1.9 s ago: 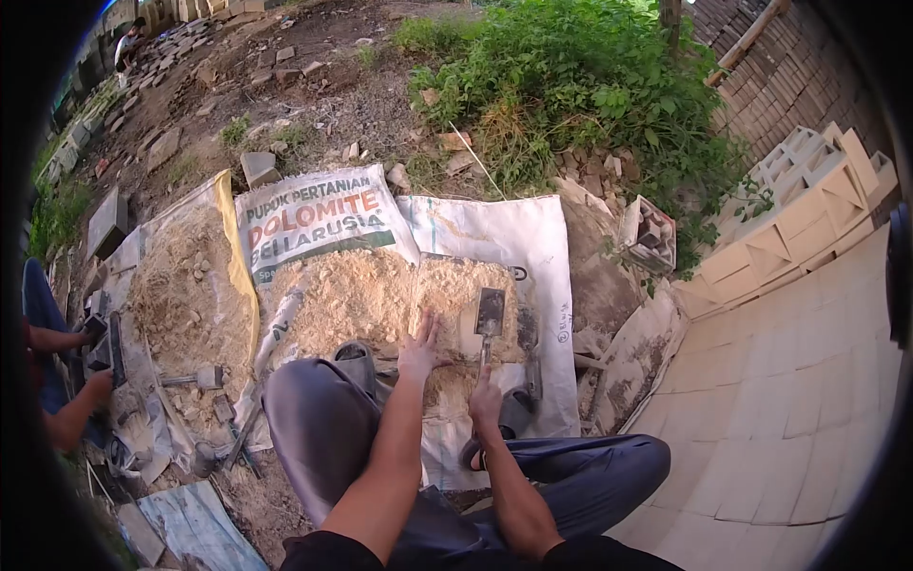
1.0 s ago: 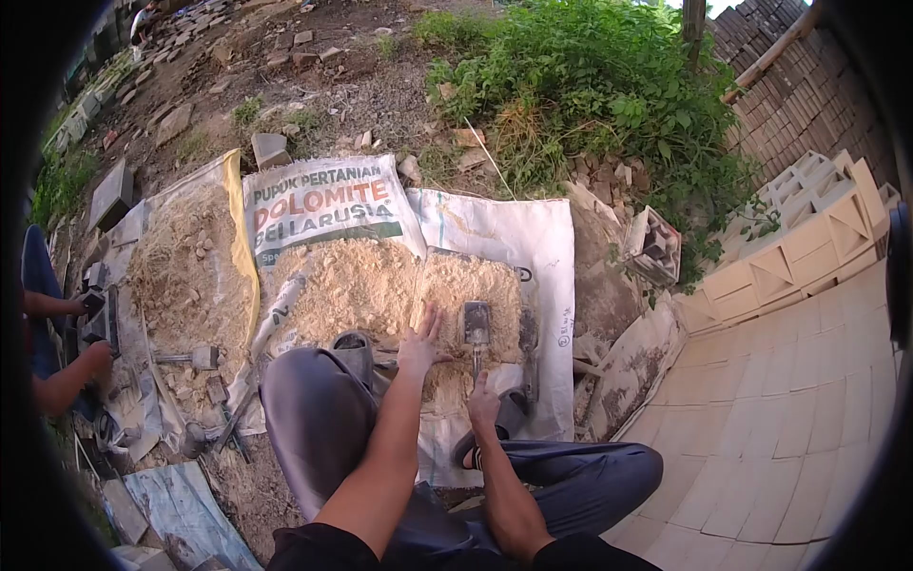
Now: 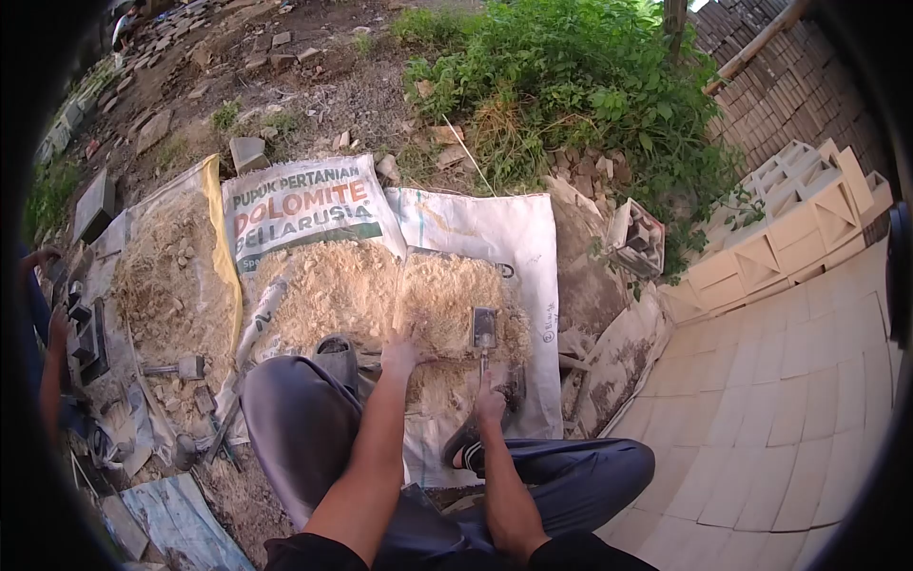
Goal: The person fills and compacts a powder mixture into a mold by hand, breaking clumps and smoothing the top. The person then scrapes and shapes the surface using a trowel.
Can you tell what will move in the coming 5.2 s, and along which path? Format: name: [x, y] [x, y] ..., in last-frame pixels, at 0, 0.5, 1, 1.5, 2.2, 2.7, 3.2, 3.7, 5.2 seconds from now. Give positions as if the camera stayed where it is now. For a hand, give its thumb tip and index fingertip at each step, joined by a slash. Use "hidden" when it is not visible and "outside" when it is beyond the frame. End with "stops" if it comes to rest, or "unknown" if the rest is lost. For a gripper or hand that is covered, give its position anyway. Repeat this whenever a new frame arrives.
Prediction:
flat-headed metal tamping trowel: [484, 337] [483, 342] [483, 336] [479, 337] [505, 308] [504, 311] [475, 338] [484, 339] [506, 320]
right hand: [489, 366]/[483, 393] [485, 371]/[475, 397] [486, 365]/[481, 389] [482, 371]/[476, 397] [494, 353]/[469, 377] [489, 357]/[478, 372] [477, 365]/[471, 390] [486, 365]/[482, 384] [486, 356]/[473, 371]

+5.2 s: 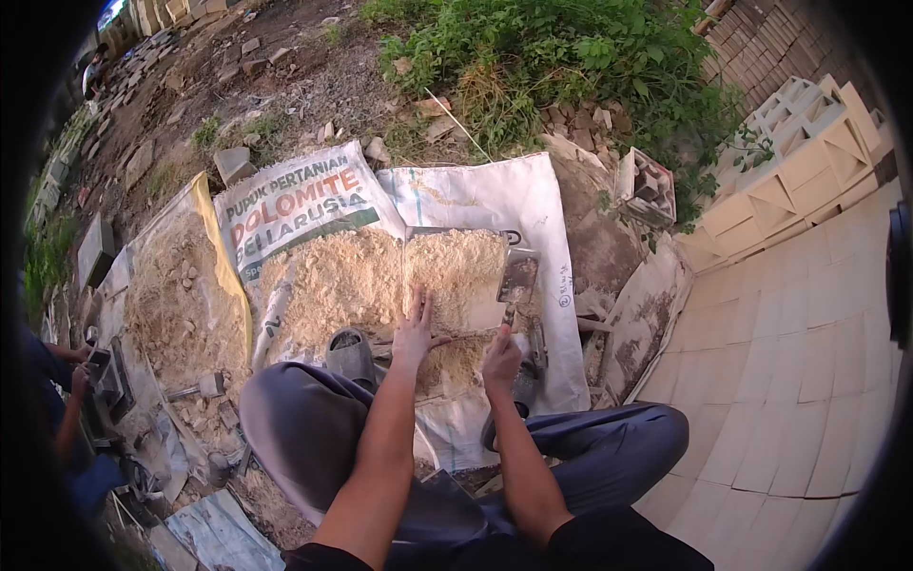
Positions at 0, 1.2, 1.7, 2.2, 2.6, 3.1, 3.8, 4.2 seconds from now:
flat-headed metal tamping trowel: [515, 290] [500, 316] [494, 315] [482, 311] [466, 316] [457, 313] [457, 297] [447, 293]
left hand: [448, 343]/[427, 291] [449, 341]/[429, 290] [450, 343]/[428, 290] [449, 338]/[428, 288] [449, 342]/[427, 292] [409, 306]/[406, 306] [408, 314]/[404, 311] [409, 321]/[406, 317]
right hand: [498, 331]/[489, 347] [504, 342]/[503, 365] [496, 346]/[494, 369] [484, 343]/[486, 365] [471, 344]/[472, 362] [460, 345]/[459, 367] [453, 337]/[448, 361] [449, 332]/[443, 357]

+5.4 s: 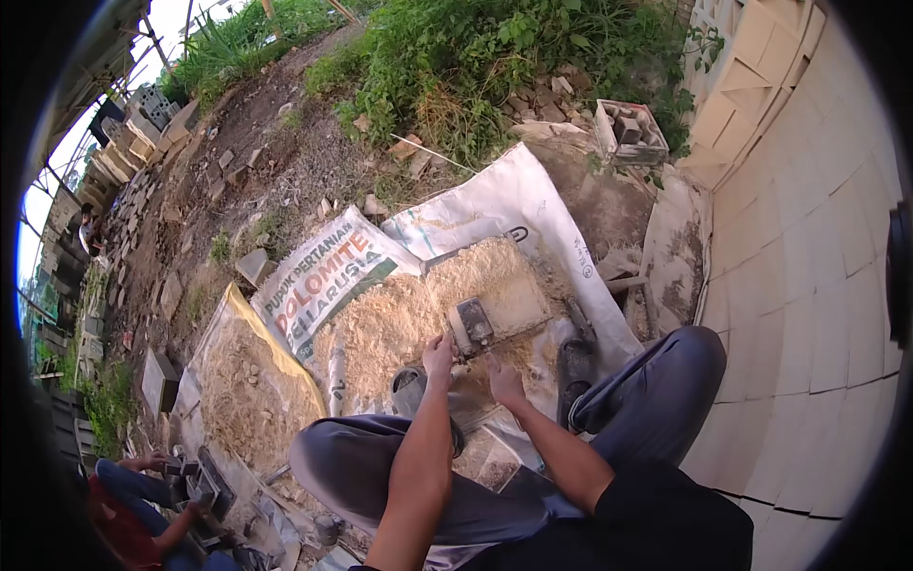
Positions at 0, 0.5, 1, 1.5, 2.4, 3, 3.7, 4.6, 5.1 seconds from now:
flat-headed metal tamping trowel: [478, 328] [493, 323] [504, 317] [520, 302] [533, 303] [530, 290] [501, 314] [473, 322] [468, 319]
right hand: [490, 355]/[496, 376] [507, 348]/[512, 372] [518, 341]/[521, 358] [533, 331]/[537, 352] [543, 331]/[552, 351] [537, 322]/[538, 345] [512, 339]/[522, 360] [486, 350]/[494, 376] [479, 350]/[488, 372]

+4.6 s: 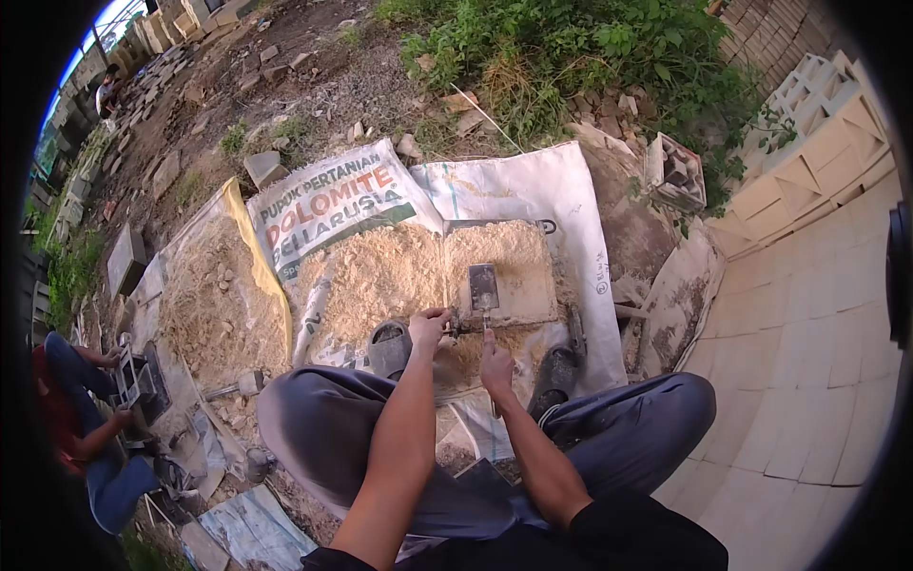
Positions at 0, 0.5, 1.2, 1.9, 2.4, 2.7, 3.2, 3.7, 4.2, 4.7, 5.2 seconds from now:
flat-headed metal tamping trowel: [484, 298] [482, 294] [598, 213] [615, 206] [627, 201] [629, 202] [549, 257] [533, 273] [542, 259] [533, 261] [534, 270]
left hand: [451, 311]/[447, 309] [448, 313]/[444, 310] [506, 320]/[489, 290] [560, 339]/[563, 313] [514, 331]/[494, 304] [529, 326]/[519, 294] [505, 272]/[492, 241] [502, 270]/[492, 239] [500, 267]/[491, 234] stops
right hand: [489, 331]/[486, 359] [485, 330]/[482, 354] [603, 243]/[601, 284] unknown

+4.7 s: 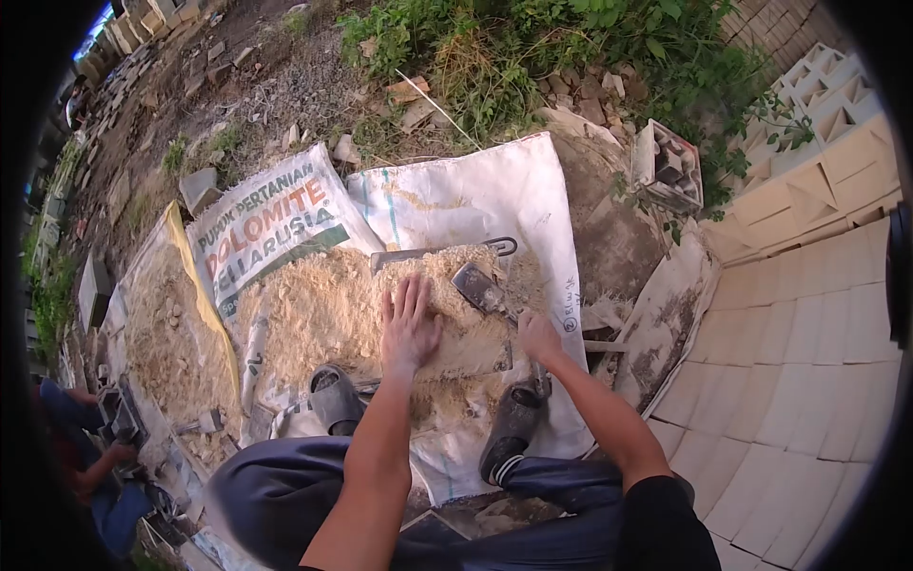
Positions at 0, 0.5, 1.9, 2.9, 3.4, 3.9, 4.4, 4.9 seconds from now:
flat-headed metal tamping trowel: [485, 295] [487, 304] [485, 301] [483, 288] [484, 281] [486, 289] [490, 294] [503, 278]
right hand: [526, 308]/[529, 328] [528, 328]/[534, 330] [529, 319]/[533, 335] [524, 309]/[524, 330] [520, 307]/[523, 322] [530, 317]/[530, 336] [534, 328]/[537, 340] [532, 316]/[537, 327]

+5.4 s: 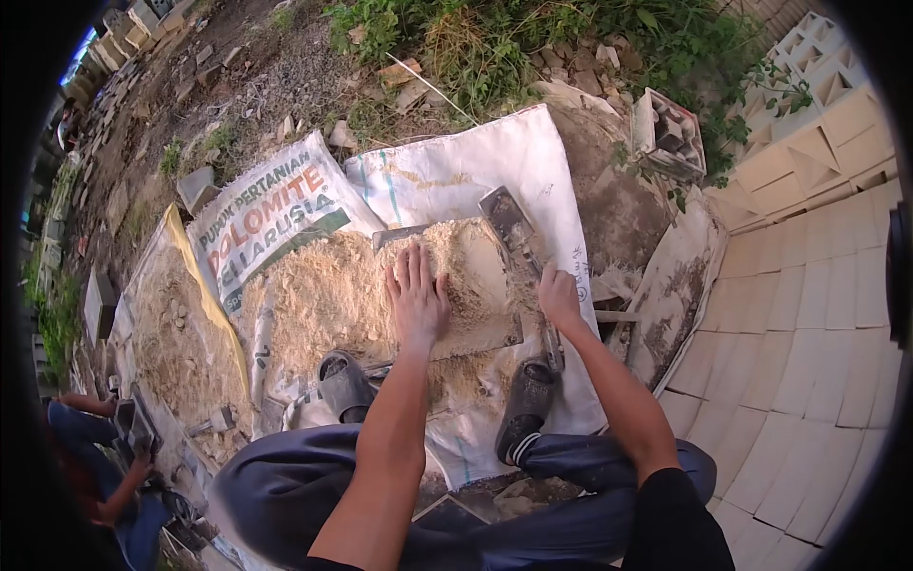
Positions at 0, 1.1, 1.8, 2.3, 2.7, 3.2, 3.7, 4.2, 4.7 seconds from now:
flat-headed metal tamping trowel: [514, 228] [500, 298] [512, 247] [490, 220] [507, 189] [645, 299] [669, 261] [615, 257] [481, 321]
right hand: [537, 275]/[547, 283] [545, 316]/[551, 330] [536, 292]/[547, 291] [529, 259]/[536, 257] [548, 208]/[554, 241] [631, 337]/[641, 364] [647, 316]/[642, 349] [608, 303]/[598, 345] [492, 356]/[496, 374]

